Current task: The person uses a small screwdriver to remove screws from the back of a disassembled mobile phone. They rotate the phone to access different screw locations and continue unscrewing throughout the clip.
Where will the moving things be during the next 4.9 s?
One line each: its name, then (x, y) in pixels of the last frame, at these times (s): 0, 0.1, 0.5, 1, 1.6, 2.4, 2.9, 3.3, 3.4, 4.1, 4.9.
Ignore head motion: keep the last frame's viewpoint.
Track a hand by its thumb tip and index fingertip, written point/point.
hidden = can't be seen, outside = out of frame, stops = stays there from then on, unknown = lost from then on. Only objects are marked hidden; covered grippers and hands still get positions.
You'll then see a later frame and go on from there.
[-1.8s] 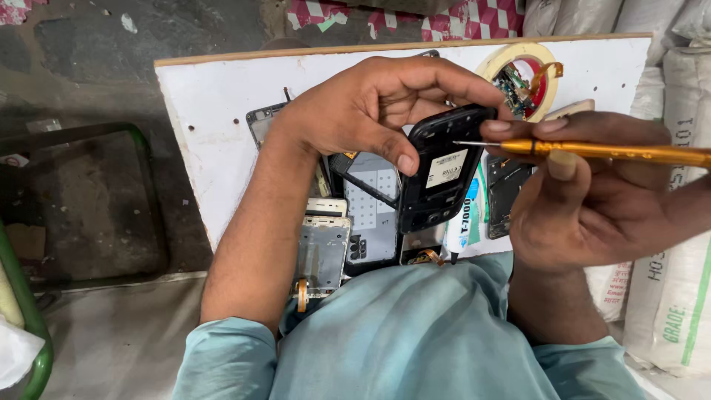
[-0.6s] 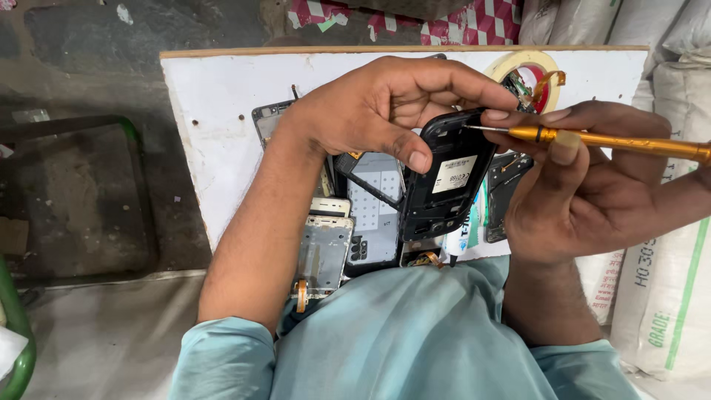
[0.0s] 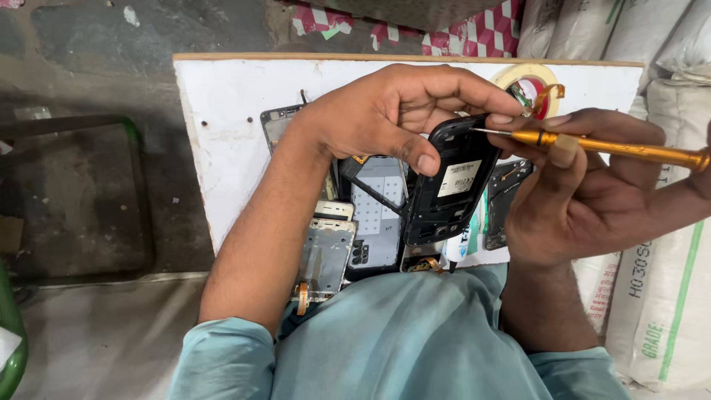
small orange screwdriver: (600, 146) (599, 148) (593, 152) (577, 172) (575, 164) (571, 161) (565, 165) (564, 163) (561, 163) (565, 163) (554, 166)
right hand: (571, 133)/(700, 144) (571, 138)/(697, 149) (569, 146)/(688, 157) (554, 156)/(663, 171) (533, 154)/(647, 166) (530, 143)/(630, 154) (520, 144)/(636, 160) (520, 142)/(623, 161) (526, 139)/(626, 158) (525, 140)/(621, 147) (510, 139)/(606, 148)

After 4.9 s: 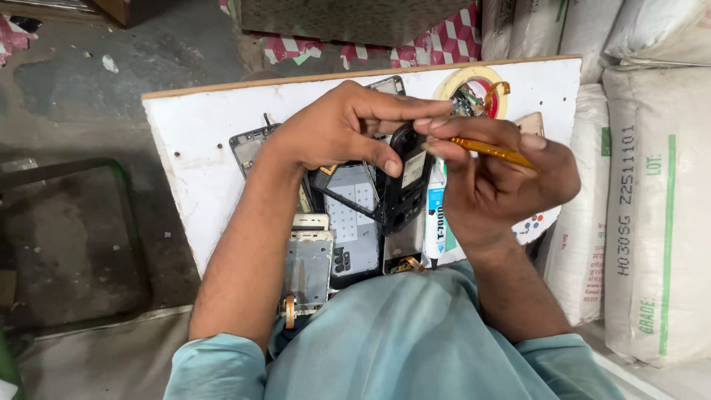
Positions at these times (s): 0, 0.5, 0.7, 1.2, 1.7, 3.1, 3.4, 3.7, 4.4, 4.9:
black phone body with white label: (409, 178) (411, 179) (413, 179) (412, 177) (416, 164) (404, 85) (419, 130) (416, 161) (415, 150) (412, 148)
small orange screwdriver: (487, 149) (493, 147) (491, 149) (495, 146) (573, 160) (537, 215) (579, 200) (551, 140) (512, 87) (500, 83)
left hand: (395, 181)/(436, 108) (402, 184)/(442, 109) (401, 185)/(445, 105) (400, 182)/(438, 108) (399, 178)/(442, 91) (370, 91)/(376, 10) (388, 129)/(429, 50) (386, 155)/(440, 88) (408, 149)/(446, 65) (403, 149)/(440, 68)
right hand: (449, 130)/(522, 126) (480, 135)/(520, 129) (478, 140)/(518, 130) (475, 140)/(537, 132) (542, 154)/(685, 155) (516, 219)/(572, 195) (554, 199)/(648, 176) (526, 151)/(641, 105) (492, 84)/(573, 46) (478, 77)/(564, 32)

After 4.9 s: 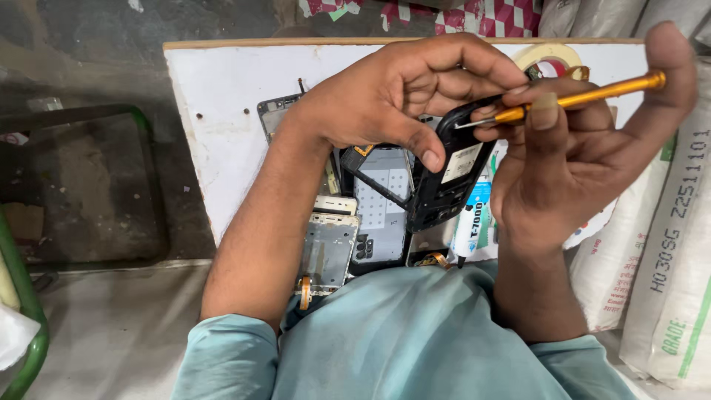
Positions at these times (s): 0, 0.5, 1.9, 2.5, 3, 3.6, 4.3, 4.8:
black phone body with white label: (453, 167) (458, 166) (459, 150) (461, 146) (461, 143) (458, 136) (456, 136) (451, 134)
small orange screwdriver: (567, 102) (566, 101) (580, 79) (582, 78) (584, 79) (594, 110) (555, 127) (558, 120)
left hand: (443, 169)/(501, 79) (442, 168)/(508, 67) (454, 153)/(520, 49) (455, 146)/(512, 57) (454, 142)/(509, 59) (460, 140)/(502, 62) (471, 116)/(502, 61) (464, 123)/(502, 56)
right hand: (543, 95)/(660, 51) (545, 92)/(660, 52) (564, 67)/(664, 31) (565, 71)/(668, 38) (566, 74)/(684, 41) (569, 89)/(706, 101) (568, 129)/(641, 152) (534, 129)/(592, 114)

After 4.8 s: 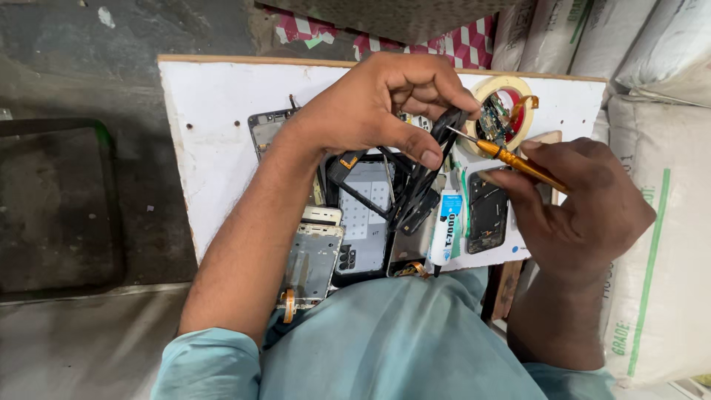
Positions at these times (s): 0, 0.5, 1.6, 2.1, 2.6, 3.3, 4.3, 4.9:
black phone body with white label: (428, 171) (426, 170) (426, 166) (430, 169) (431, 173) (433, 175) (426, 181) (418, 185)
small orange screwdriver: (515, 162) (512, 158) (523, 158) (503, 163) (498, 161) (498, 162) (506, 167) (496, 160)
left hand: (438, 163)/(468, 108) (441, 164)/(473, 111) (441, 163)/(484, 103) (447, 164)/(485, 111) (444, 177)/(486, 126) (446, 177)/(461, 150) (445, 180)/(462, 154) (444, 167)/(441, 160)
right hand: (497, 169)/(542, 159) (507, 154)/(536, 155) (509, 154)/(544, 149) (505, 154)/(520, 168) (497, 164)/(514, 152) (495, 172)/(514, 163) (491, 162)/(509, 159) (498, 164)/(511, 158)

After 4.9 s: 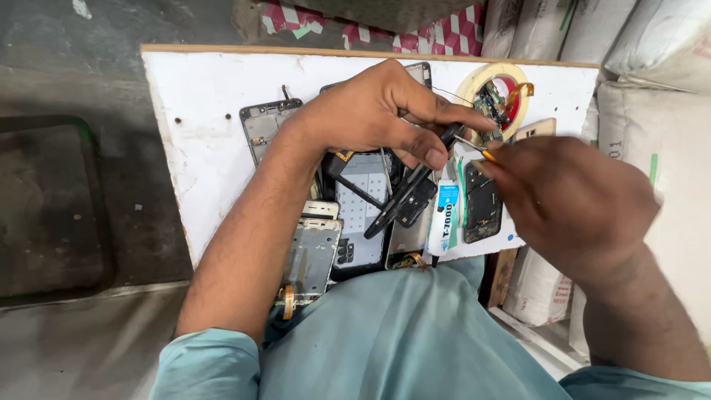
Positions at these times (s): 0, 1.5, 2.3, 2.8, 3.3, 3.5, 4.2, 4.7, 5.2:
black phone body with white label: (413, 181) (417, 178) (421, 177) (429, 173) (454, 123) (458, 117) (442, 90) (449, 90) (449, 90)
small orange screwdriver: (489, 156) (488, 150) (484, 152) (501, 166) (661, 244) (651, 261) (526, 261) (538, 241) (553, 241)
left hand: (439, 163)/(435, 156) (442, 161)/(434, 155) (441, 164)/(432, 148) (428, 174)/(481, 116) (428, 118)/(462, 40) (431, 117)/(453, 42) (394, 46)/outside (397, 68)/outside (392, 66)/outside
right hand: (491, 160)/(503, 154) (492, 157)/(501, 151) (494, 168)/(497, 150) (521, 187)/(509, 142) outside/(638, 217) outside/(611, 232) (517, 247)/(512, 232) (530, 238)/(540, 236) (537, 232)/(536, 220)

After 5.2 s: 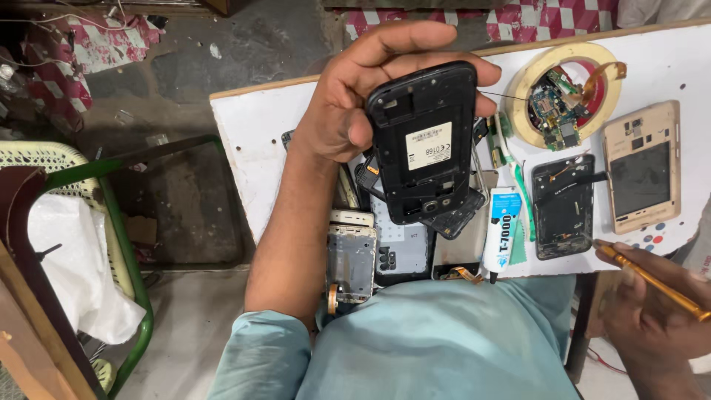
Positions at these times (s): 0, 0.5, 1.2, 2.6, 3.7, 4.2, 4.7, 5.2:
black phone body with white label: (425, 144) (422, 141) (394, 142) (389, 125) (426, 163) (427, 156) (428, 146) (438, 148)
small orange screwdriver: (653, 281) (649, 279) (646, 271) (632, 270) (602, 226) (540, 186) (518, 163) (537, 153)
left hand: (354, 138)/(442, 31) (352, 113)/(429, 46) (348, 116)/(410, 63) (312, 94)/(349, 64) (392, 174)/(422, 119) (397, 169)/(427, 102) (403, 159)/(437, 97) (411, 147)/(436, 96)
right hand: (627, 268)/(631, 251) (629, 277)/(700, 273) (639, 269)/(640, 253) (622, 266)/(673, 263) (629, 229)/(692, 217) (555, 191)/(545, 159) (518, 178)/(538, 153) (544, 160)/(582, 134)

